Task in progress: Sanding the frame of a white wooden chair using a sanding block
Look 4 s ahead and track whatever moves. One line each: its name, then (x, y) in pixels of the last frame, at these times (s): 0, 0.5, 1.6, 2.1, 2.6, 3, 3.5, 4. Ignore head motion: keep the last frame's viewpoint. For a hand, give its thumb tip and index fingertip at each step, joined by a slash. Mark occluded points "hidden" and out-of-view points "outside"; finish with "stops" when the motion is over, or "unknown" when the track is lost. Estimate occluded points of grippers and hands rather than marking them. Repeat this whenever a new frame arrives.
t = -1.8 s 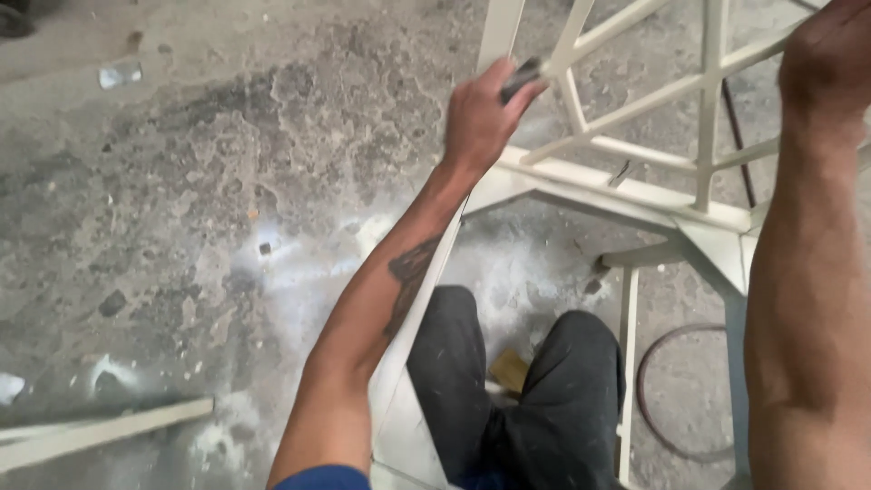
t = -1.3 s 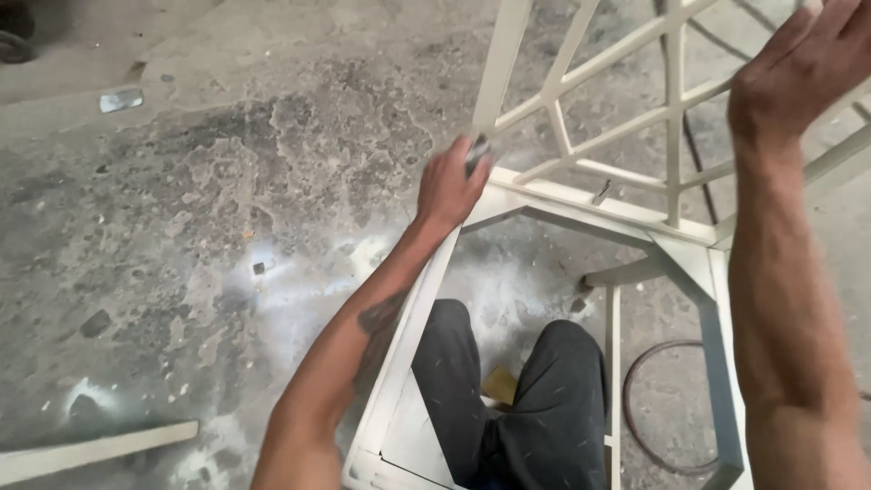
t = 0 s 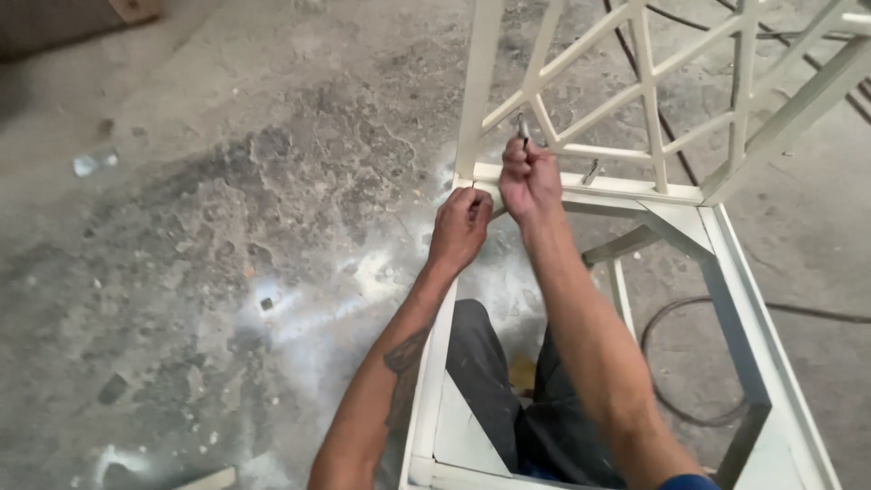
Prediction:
dark gray sanding block: (523, 131) (511, 108) (509, 190) (518, 153) (513, 116) (521, 112) (521, 116) (526, 135)
left hand: (492, 202)/(491, 203) (489, 202)/(486, 209) (502, 196)/(498, 180) (505, 164)/(500, 163) (485, 175)/(496, 158) (487, 175)/(497, 159) (489, 179)/(500, 169) (491, 181)/(495, 167)
right hand: (518, 139)/(521, 137) (494, 118)/(510, 116) (514, 181)/(503, 198) (504, 154)/(511, 151) (514, 111)/(517, 120) (518, 105)/(524, 116) (523, 110)/(531, 125) (521, 131)/(542, 137)

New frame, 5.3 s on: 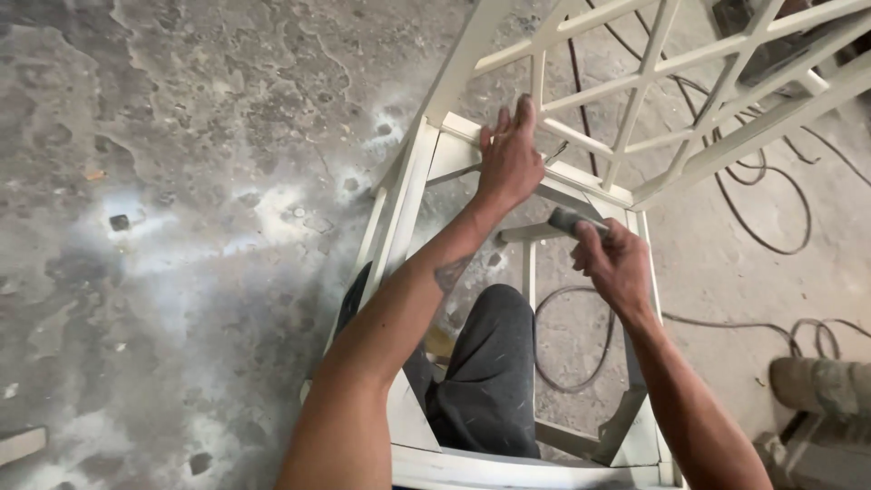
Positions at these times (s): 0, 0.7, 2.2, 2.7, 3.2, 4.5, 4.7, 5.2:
dark gray sanding block: (574, 225) (527, 170) (559, 63) hidden hidden (532, 104) (521, 102) (532, 96)
left hand: (529, 149)/(529, 97) (525, 166)/(516, 160) (496, 163)/(492, 184) (486, 176)/(482, 183) (484, 163)/(484, 151) (465, 192)/(474, 198) stops
right hand: (582, 223)/(578, 242) (533, 159)/(533, 160) (540, 68)/(551, 77) unknown

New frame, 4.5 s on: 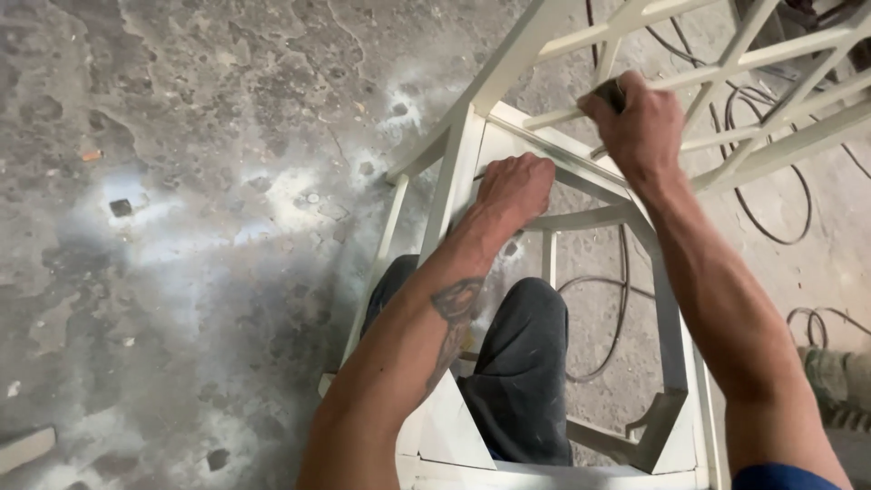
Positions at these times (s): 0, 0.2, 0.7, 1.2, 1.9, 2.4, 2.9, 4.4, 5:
dark gray sanding block: (608, 95) (600, 93) (610, 86) (658, 120) (552, 151) (570, 106) (529, 150) (559, 81) (551, 104)
left hand: (526, 190)/(534, 196) (523, 188)/(533, 198) (523, 192)/(535, 200) (575, 157)/(557, 161) (553, 139)/(554, 138) (532, 143)/(505, 126) (554, 115)/(545, 119) (491, 154)/(476, 112) (490, 155)/(473, 113)
right hand: (588, 93)/(610, 97) (590, 81)/(605, 87) (596, 83)/(615, 88) (662, 110)/(653, 116) (534, 191)/(566, 160) (555, 114)/(557, 121) (515, 140)/(520, 139) (555, 55)/(554, 65) (570, 78)/(564, 80)

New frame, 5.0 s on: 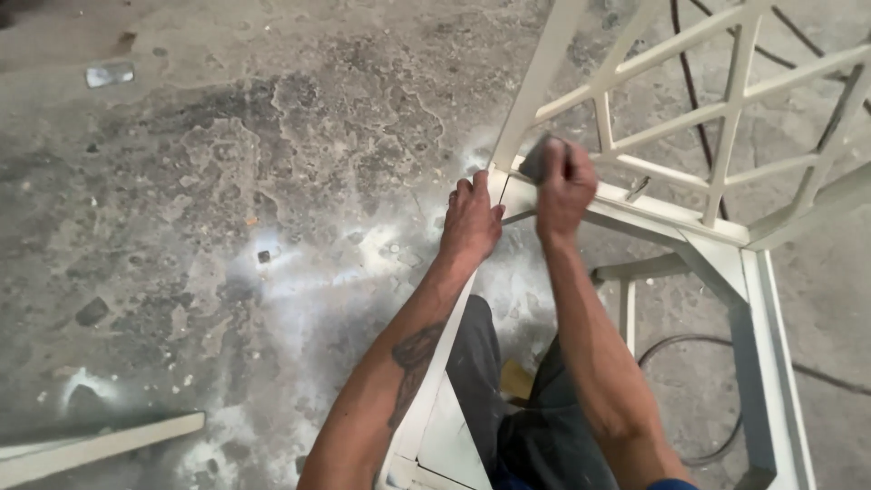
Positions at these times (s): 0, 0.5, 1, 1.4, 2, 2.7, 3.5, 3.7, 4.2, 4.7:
dark gray sanding block: (542, 159) (559, 141) (550, 134) (545, 141) (553, 122) (551, 128) (595, 112) (606, 102) (620, 87) (570, 152)
right hand: (554, 136)/(553, 138) (552, 126)/(567, 134) (532, 114)/(551, 126) (532, 124)/(544, 134) (545, 106)/(554, 122) (538, 115)/(551, 123) (576, 84)/(597, 112) (603, 73)/(606, 93) (589, 68)/(607, 105) (559, 130)/(564, 152)

